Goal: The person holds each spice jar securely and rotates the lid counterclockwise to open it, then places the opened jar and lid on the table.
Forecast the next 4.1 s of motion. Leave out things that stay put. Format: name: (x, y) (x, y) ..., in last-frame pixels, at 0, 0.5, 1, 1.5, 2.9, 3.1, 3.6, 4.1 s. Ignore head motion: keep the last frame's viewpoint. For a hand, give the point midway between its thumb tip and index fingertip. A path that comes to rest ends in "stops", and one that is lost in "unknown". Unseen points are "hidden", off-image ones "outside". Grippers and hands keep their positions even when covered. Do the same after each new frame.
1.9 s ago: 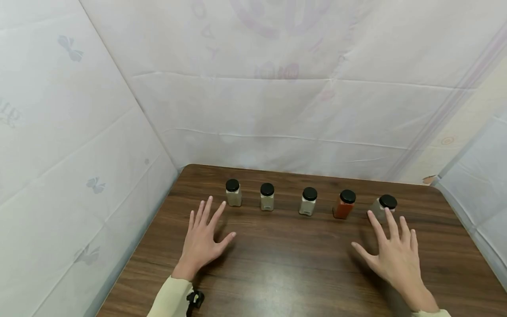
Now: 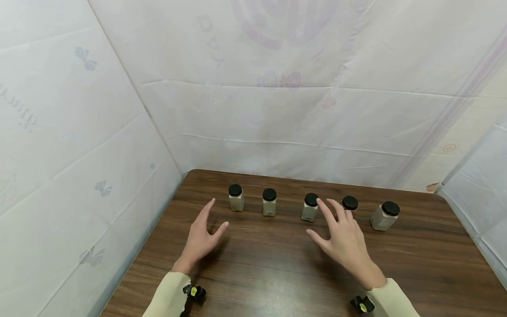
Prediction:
left hand: (214, 211) (213, 208) (215, 205) (218, 201) (227, 197) stops
right hand: (307, 217) (281, 208) (255, 199) (240, 194) (230, 191) stops

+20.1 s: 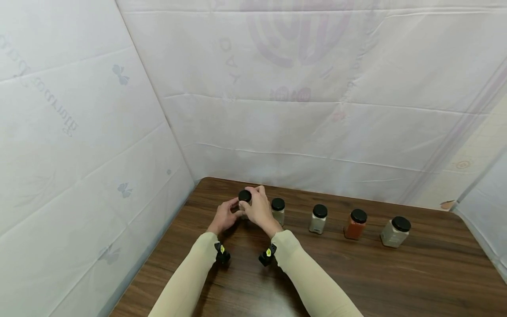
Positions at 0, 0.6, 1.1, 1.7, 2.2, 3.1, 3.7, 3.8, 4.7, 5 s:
black spice jar lid with white lining: (245, 196) (246, 197) (246, 198) (248, 201) (248, 204) (248, 214) (248, 221) (248, 223) (246, 229) (244, 231)
right hand: (236, 194) (237, 197) (236, 196) (238, 201) (238, 204) (239, 215) (239, 222) (239, 224) (238, 229) (236, 231)

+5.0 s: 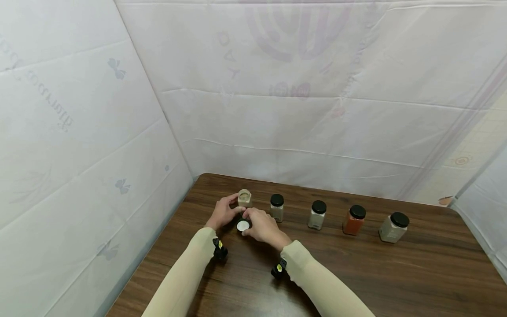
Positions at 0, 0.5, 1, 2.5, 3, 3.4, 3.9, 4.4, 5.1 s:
right hand: (236, 227) (235, 233) (233, 235) (232, 232) (235, 228) (235, 227) (238, 222) (244, 221) (254, 220)

